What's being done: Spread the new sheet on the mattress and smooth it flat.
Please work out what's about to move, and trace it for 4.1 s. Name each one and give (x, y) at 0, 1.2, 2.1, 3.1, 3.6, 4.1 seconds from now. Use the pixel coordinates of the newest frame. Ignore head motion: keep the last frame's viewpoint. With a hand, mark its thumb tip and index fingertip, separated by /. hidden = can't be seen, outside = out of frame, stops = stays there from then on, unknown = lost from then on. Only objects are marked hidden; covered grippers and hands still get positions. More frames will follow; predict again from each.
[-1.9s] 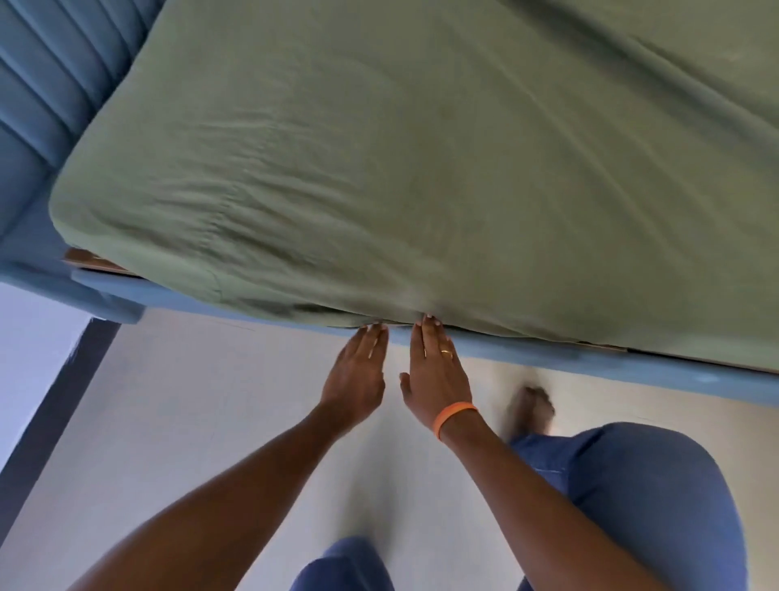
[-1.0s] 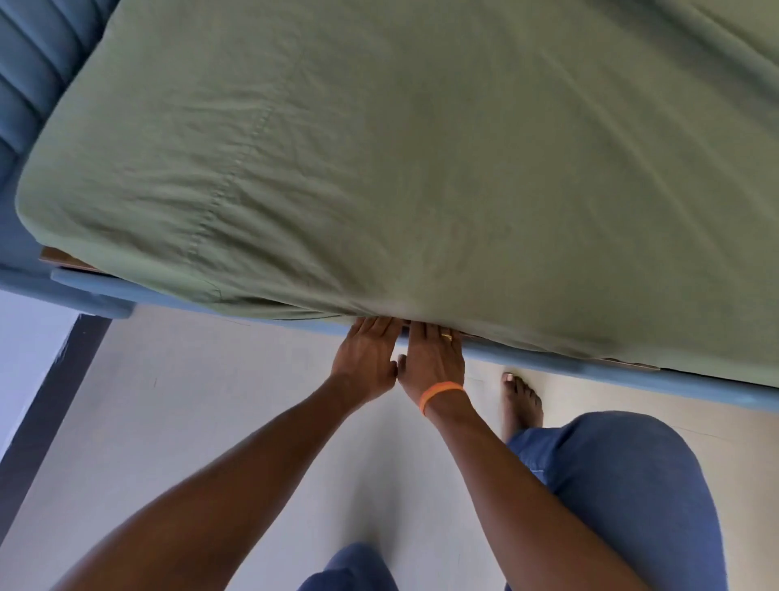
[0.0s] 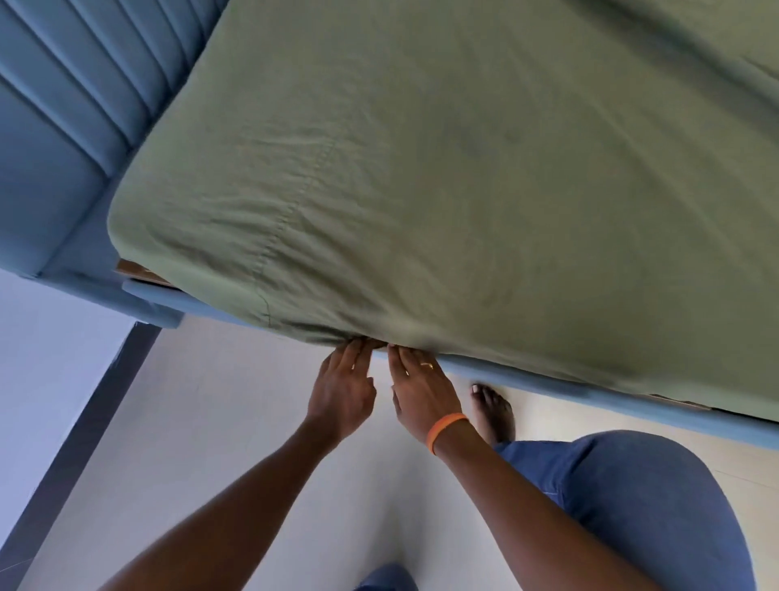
olive green bed sheet: (475, 183) (407, 171) (394, 175) (358, 170) (354, 166) (366, 159)
left hand: (365, 390)/(372, 348) (331, 368)/(318, 312) (327, 343)/(332, 306) (235, 338)/(247, 304) (255, 321)/(258, 284) (211, 351)/(233, 310)
right hand: (401, 395)/(397, 350) (365, 385)/(385, 349) (327, 365)/(333, 321) (263, 348)/(263, 309) (254, 344)/(261, 316) (253, 370)/(261, 325)

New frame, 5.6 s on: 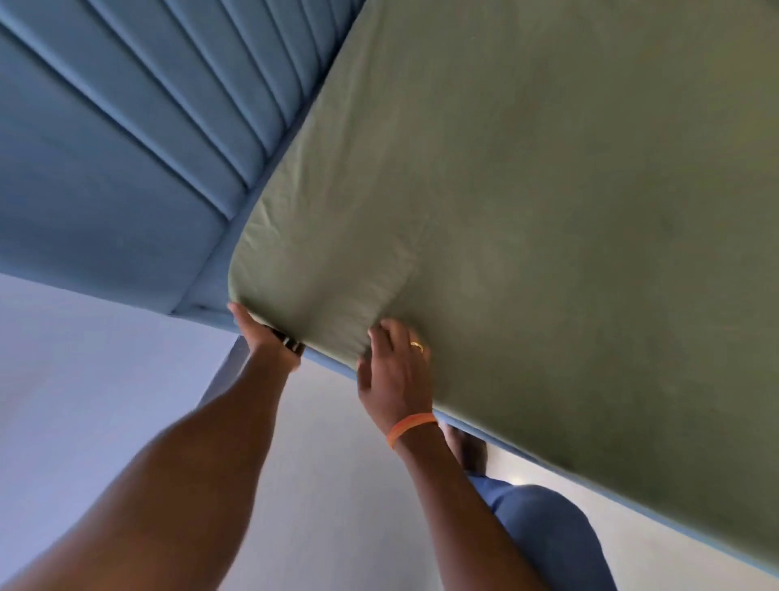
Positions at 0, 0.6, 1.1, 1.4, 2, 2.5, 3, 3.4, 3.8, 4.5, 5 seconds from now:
olive green bed sheet: (536, 232) (736, 219) stops
left hand: (237, 291)/(281, 302) (436, 325)/(490, 361) unknown
right hand: (371, 367)/(375, 342) (555, 384)/(560, 402) unknown

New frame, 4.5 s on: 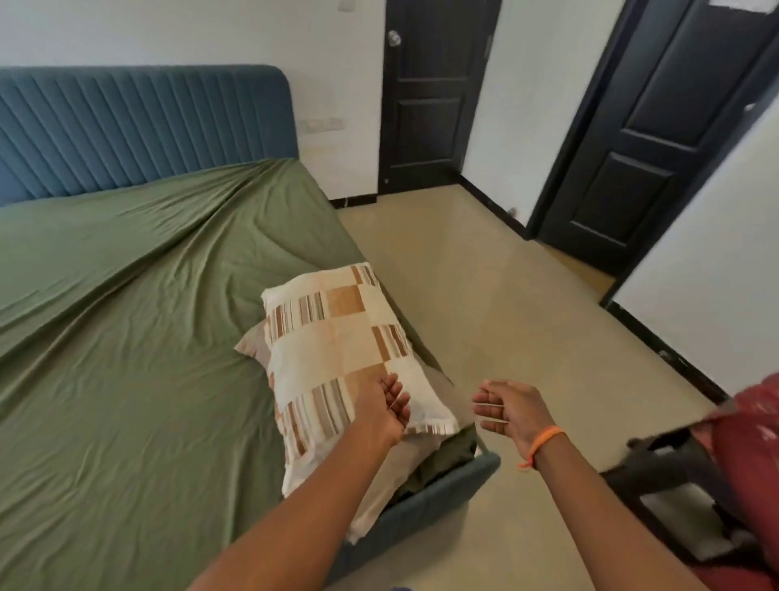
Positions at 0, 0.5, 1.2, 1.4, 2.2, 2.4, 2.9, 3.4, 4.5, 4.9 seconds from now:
olive green bed sheet: (146, 341) (146, 341) (146, 341) (146, 341) (146, 341) (146, 341) (270, 184) (272, 181) (233, 183) (232, 179)
left hand: (391, 382)/(399, 381) (473, 257)/(479, 252) (469, 170)/(474, 166) (442, 162)/(445, 160) (371, 131)/(369, 129) (353, 131)/(352, 129) (311, 169)/(294, 164) (300, 157)/(292, 160) (271, 167)/(270, 170) (273, 162)/(271, 167)
right hand: (484, 385)/(479, 389) (519, 252)/(515, 258) (485, 162)/(487, 163) (461, 150)/(461, 150) (378, 116)/(378, 114) (352, 121)/(352, 120) (306, 165)/(297, 164) (302, 167)/(295, 169) (274, 166)/(273, 167) (277, 166)/(271, 161)

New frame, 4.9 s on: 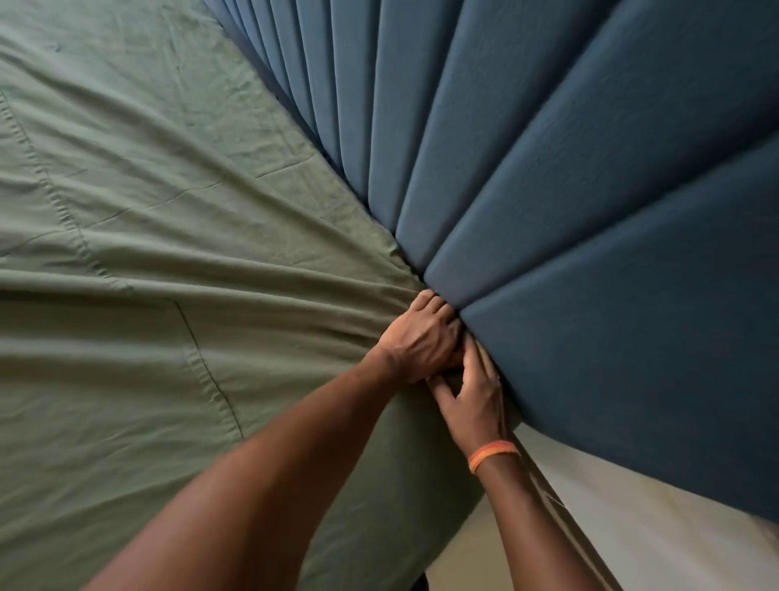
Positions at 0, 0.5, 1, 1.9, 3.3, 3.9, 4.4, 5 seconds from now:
olive green bed sheet: (170, 280) (195, 279) (115, 306) (25, 587) (275, 496) (244, 466) (187, 489) (143, 481)
left hand: (457, 343)/(442, 334) (481, 399)/(470, 347) (494, 386)/(471, 341) outside outside/(370, 590) (393, 569)/(368, 548) outside (363, 587)/(327, 558)
right hand: (427, 378)/(463, 332) (459, 419)/(498, 383) (440, 411)/(457, 389) outside (407, 539)/(413, 510) (419, 495)/(425, 508) (385, 549)/(382, 536) (352, 560)/(359, 544)

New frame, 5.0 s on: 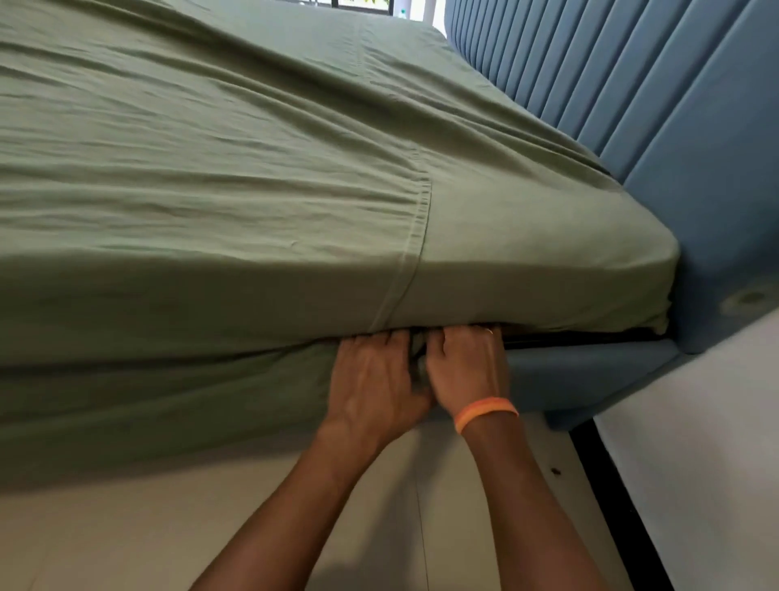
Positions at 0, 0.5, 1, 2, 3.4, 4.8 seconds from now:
olive green bed sheet: (304, 201) (276, 182) (229, 183) (220, 182) (113, 169) (3, 157)
left hand: (429, 379)/(404, 336) (401, 385)/(393, 345) (371, 427)/(337, 356) (296, 401)/(286, 362) (78, 417)/(37, 371) outside
right hand: (440, 326)/(439, 351) (419, 325)/(435, 335) (391, 375)/(395, 344) (328, 379)/(335, 369) (83, 428)/(103, 364) outside/(87, 354)

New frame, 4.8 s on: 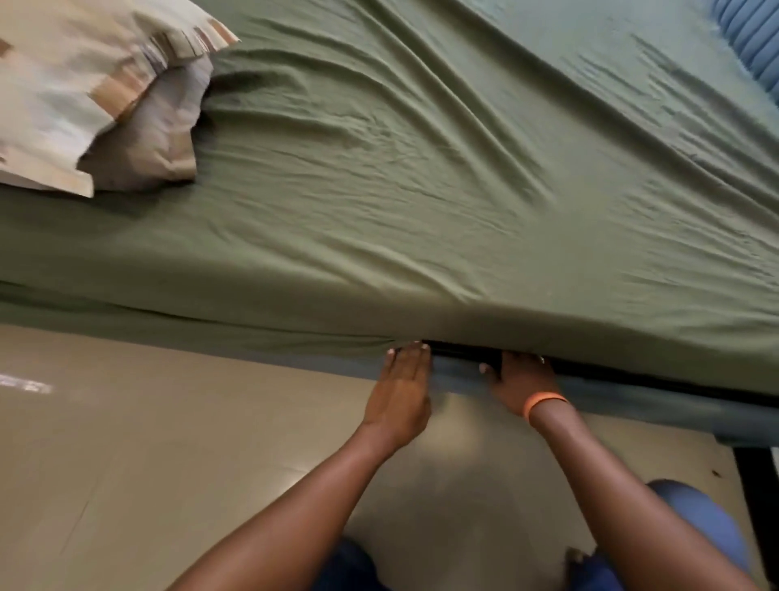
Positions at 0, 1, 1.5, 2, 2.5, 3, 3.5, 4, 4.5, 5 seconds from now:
olive green bed sheet: (438, 195) (416, 206) (396, 193) (354, 192) (349, 189) (348, 189) (348, 185) (352, 180) (333, 183) (262, 171)
left hand: (418, 410)/(419, 357) (392, 385)/(391, 341) (398, 369)/(397, 329) (302, 389)/(296, 330) (294, 376)/(289, 324) (292, 355)/(296, 316) (298, 353)/(301, 309) (234, 369)/(233, 319) (257, 351)/(253, 304) (131, 343)/(146, 305)
right hand: (482, 368)/(504, 350) (411, 370)/(419, 359) (396, 358)/(407, 337) (361, 380)/(383, 333) (297, 374)/(308, 325) (301, 350)/(316, 325) (298, 353)/(313, 314) (266, 374)/(292, 347) (254, 339)/(290, 310) (165, 355)/(168, 306)

